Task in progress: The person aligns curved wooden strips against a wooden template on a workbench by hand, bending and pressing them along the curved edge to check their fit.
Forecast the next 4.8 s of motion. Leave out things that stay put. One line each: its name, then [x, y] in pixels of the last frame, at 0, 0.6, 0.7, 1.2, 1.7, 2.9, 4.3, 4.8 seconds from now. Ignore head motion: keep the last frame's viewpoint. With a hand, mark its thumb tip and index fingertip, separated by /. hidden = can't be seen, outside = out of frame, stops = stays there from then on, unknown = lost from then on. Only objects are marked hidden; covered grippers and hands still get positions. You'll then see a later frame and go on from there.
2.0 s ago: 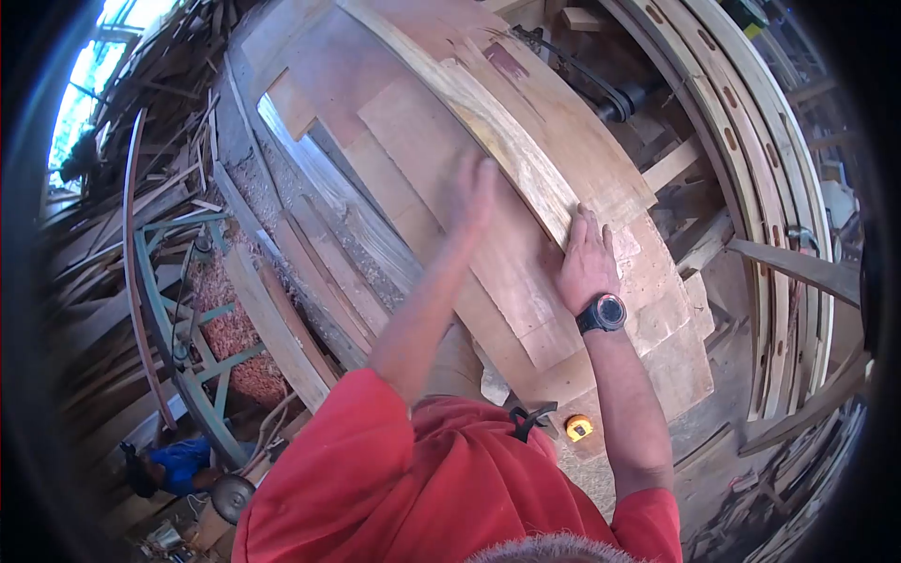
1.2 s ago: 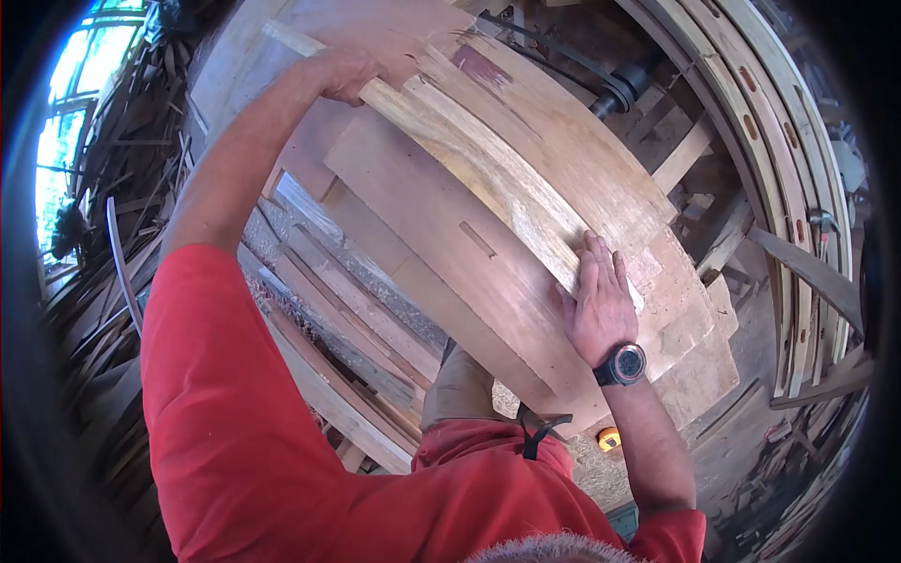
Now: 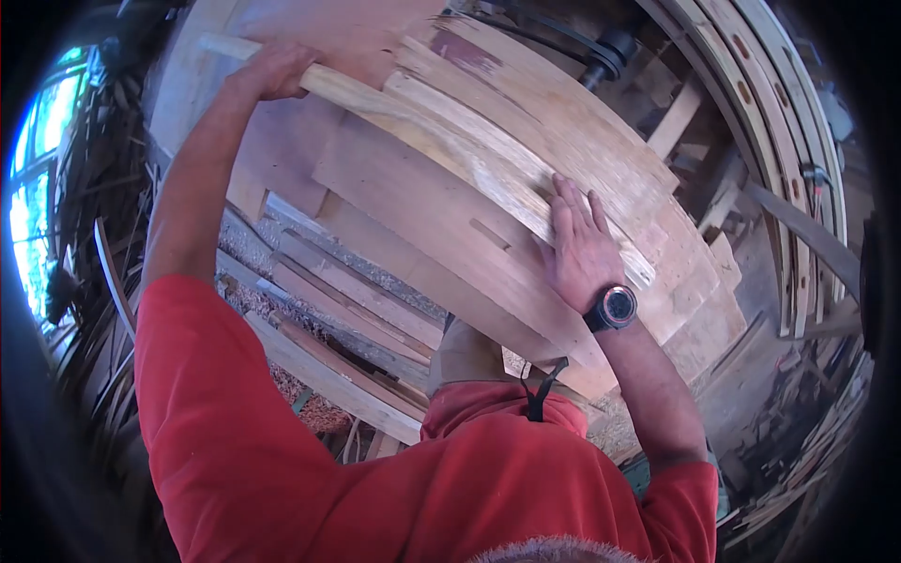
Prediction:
long pale grooved wooden plank: [429, 134] [402, 122] [402, 118] [376, 105] [342, 87] [262, 81] [250, 211] [330, 377]
thin pale wooden offcut strip: hidden hidden hidden hidden hidden hidden [398, 86] [488, 273]
left hand: [302, 83]/[315, 68] [283, 79]/[294, 64] [280, 77]/[291, 63] [267, 72]/[281, 56] [245, 61]/[260, 43] [267, 75]/[275, 78] [265, 237]/[281, 222] [387, 404]/[358, 384]
right hand: [549, 240]/[559, 200] [514, 215]/[527, 178] [510, 210]/[523, 172] [493, 193]/[496, 151] [431, 150]/[439, 118] [315, 109]/[321, 89] [508, 280]/[518, 261] [588, 399]/[593, 377]

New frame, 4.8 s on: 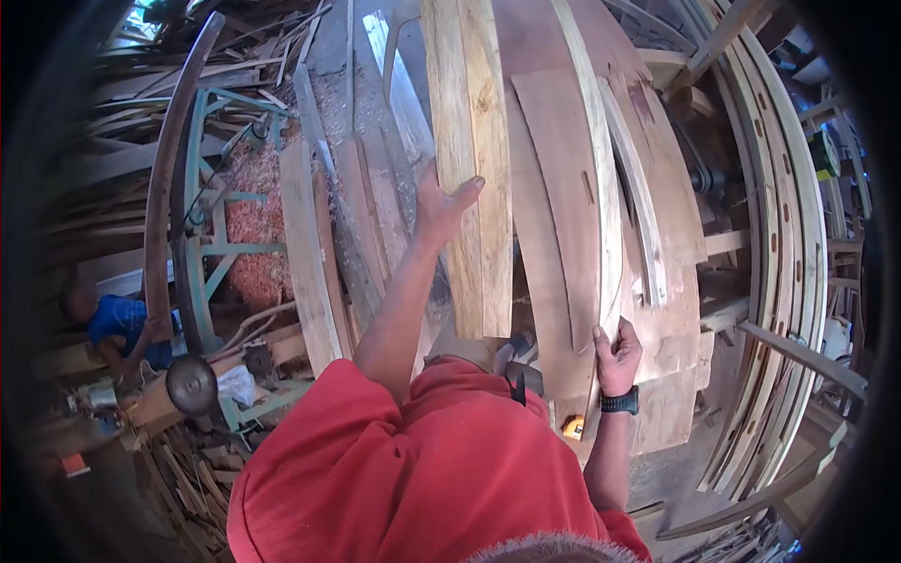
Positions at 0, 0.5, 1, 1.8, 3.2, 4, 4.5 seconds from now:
long pale grooved wooden plank: [469, 127] [452, 221] [401, 250] [608, 477] [769, 414] stops
thin pale wooden offcut strip: [605, 169] [518, 250] [490, 256] [579, 336] [553, 526] [601, 530] [610, 516]
left hand: [480, 181]/[465, 159] [442, 283]/[449, 257] [392, 313]/[400, 290] [529, 516]/[542, 490] [595, 488]/[597, 476] [595, 541]/[596, 529] [600, 541]/[600, 529]
right hand: [597, 330]/[607, 317] [523, 355]/[542, 337] [473, 338]/[483, 323] [519, 514]/[525, 509] outside [606, 558]/[607, 551] [622, 543]/[622, 538]

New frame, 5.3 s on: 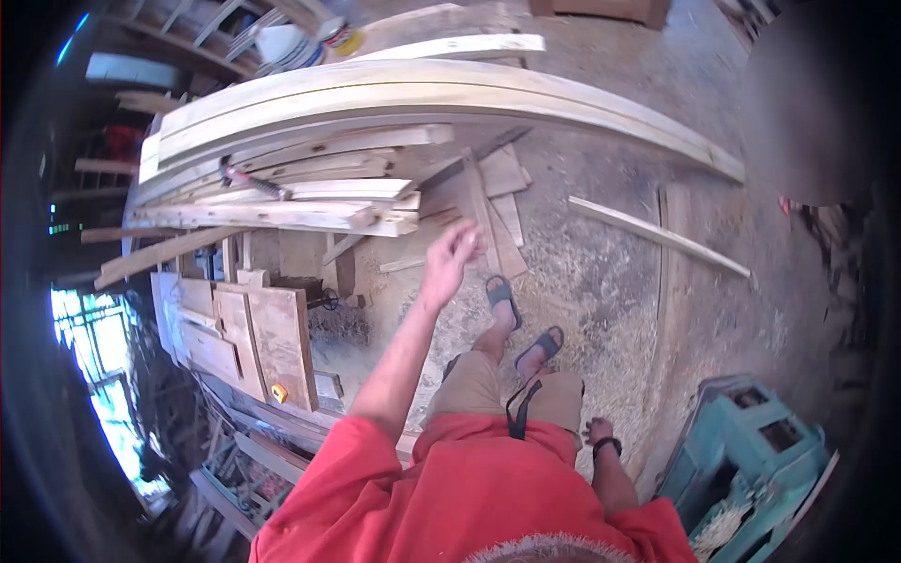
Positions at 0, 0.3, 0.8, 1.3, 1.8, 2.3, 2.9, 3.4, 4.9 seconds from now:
long pale grooved wooden plank: [422, 87] [422, 87] [396, 91] [395, 149] [506, 287] [571, 373] [600, 379] [599, 321] [536, 128]
left hand: [474, 236]/[472, 222] [357, 123]/[358, 131] [347, 117]/[355, 126] [333, 138]/[345, 149] [325, 370]/[341, 311] [397, 489]/[426, 439] [420, 489]/[423, 474] [448, 463]/[455, 440] [297, 482]/[284, 407]
right hand: [582, 424]/[585, 417] [608, 335]/[619, 324] [542, 123]/[537, 64] [553, 144]/[543, 96] [636, 240]/[668, 217] [699, 256]/[676, 255] [684, 277]/[683, 279] [730, 187]/[721, 192] [427, 366]/[408, 381]

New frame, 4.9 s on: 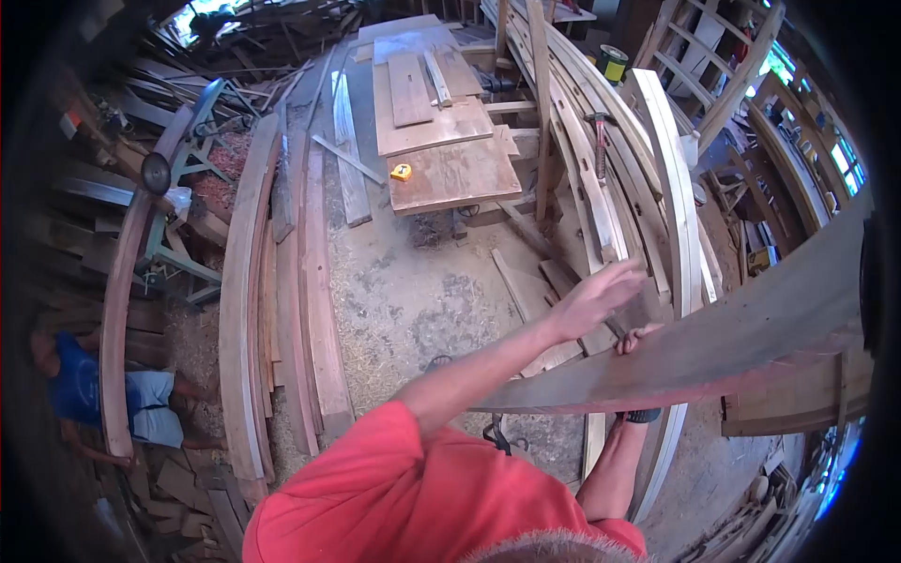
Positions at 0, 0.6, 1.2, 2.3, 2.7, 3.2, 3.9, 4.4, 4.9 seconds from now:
long pale grooved wooden plank: [690, 359] [675, 115] [589, 148] [475, 213] [455, 229] [452, 211] [461, 207] [458, 187] [457, 199]
left hand: [634, 286]/[637, 263] [633, 131]/[647, 127] [547, 51]/[590, 96] [451, 214]/[483, 242] [447, 234]/[475, 250] [446, 219]/[474, 227] [445, 188]/[453, 207] [456, 130]/[433, 122] [454, 125]/[435, 118]
right hand: [669, 346]/[641, 336] [566, 328]/[573, 294] [506, 306]/[520, 286] [527, 393]/[502, 401] [515, 403]/[505, 424] [514, 392]/[508, 415] [516, 383]/[496, 407] [510, 374]/[492, 401] [510, 397]/[497, 423]

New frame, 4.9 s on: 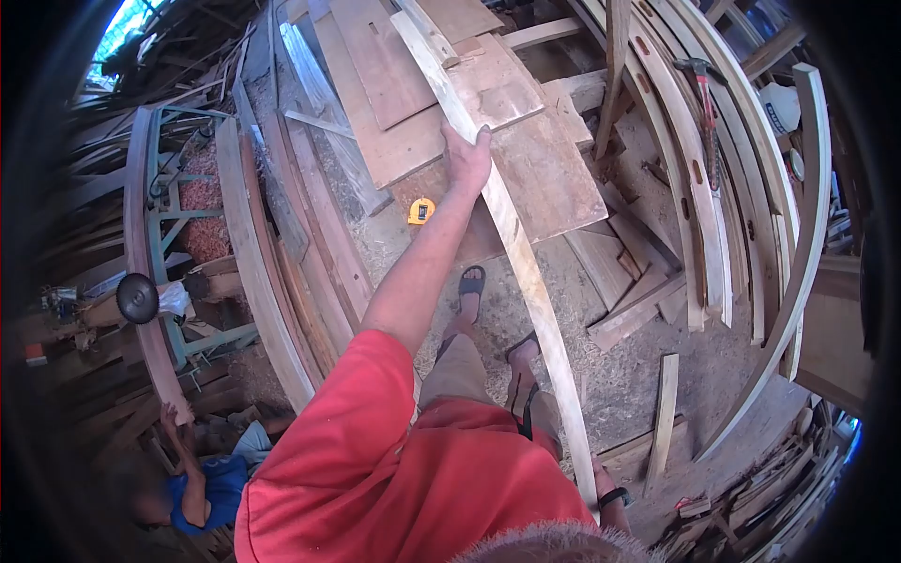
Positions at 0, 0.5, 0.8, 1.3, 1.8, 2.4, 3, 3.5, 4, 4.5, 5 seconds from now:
long pale grooved wooden plank: [518, 251] [515, 238] [514, 239] [506, 213] [507, 213] [503, 206] [502, 196] [497, 189] [493, 182] [490, 177] [486, 162]
left hand: [486, 131]/[446, 117] [479, 117]/[441, 107] [477, 115]/[438, 102] [473, 110]/[432, 99] [470, 102]/[431, 93] [467, 95]/[426, 87] [462, 90]/[424, 83] [460, 83]/[421, 75] [457, 78]/[427, 82] [453, 74]/[423, 77] [448, 68]/[421, 71]
right hand: [594, 455]/[582, 470] [592, 444]/[579, 459] [594, 443]/[581, 459] [592, 433]/[576, 451] [597, 432]/[581, 452] [590, 425]/[577, 440] [591, 422]/[573, 439] [589, 415]/[575, 434] [589, 409]/[575, 430] [588, 408]/[573, 427] [585, 403]/[570, 424]

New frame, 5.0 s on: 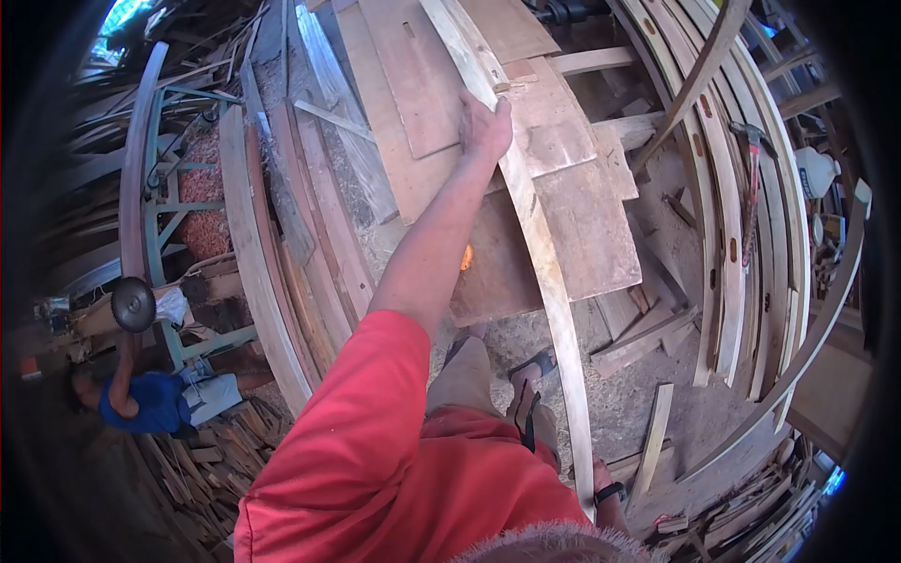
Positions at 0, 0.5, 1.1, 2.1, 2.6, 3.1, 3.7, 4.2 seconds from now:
long pale grooved wooden plank: [531, 214] [527, 200] [522, 194] [518, 183] [518, 170] [514, 169] [510, 159] [507, 150]
left hand: [504, 102]/[469, 98] [500, 95]/[467, 91] [496, 86]/[456, 78] [491, 74]/[456, 72] [487, 69]/[452, 67] [486, 66]/[451, 63] [482, 60]/[450, 61] [481, 57]/[449, 57]
right hand: [591, 448]/[573, 464] [591, 441]/[572, 457] [591, 435]/[574, 451] [587, 429]/[571, 444] [591, 424]/[571, 441] [592, 424]/[569, 441] [585, 421]/[570, 435] [588, 414]/[570, 431]

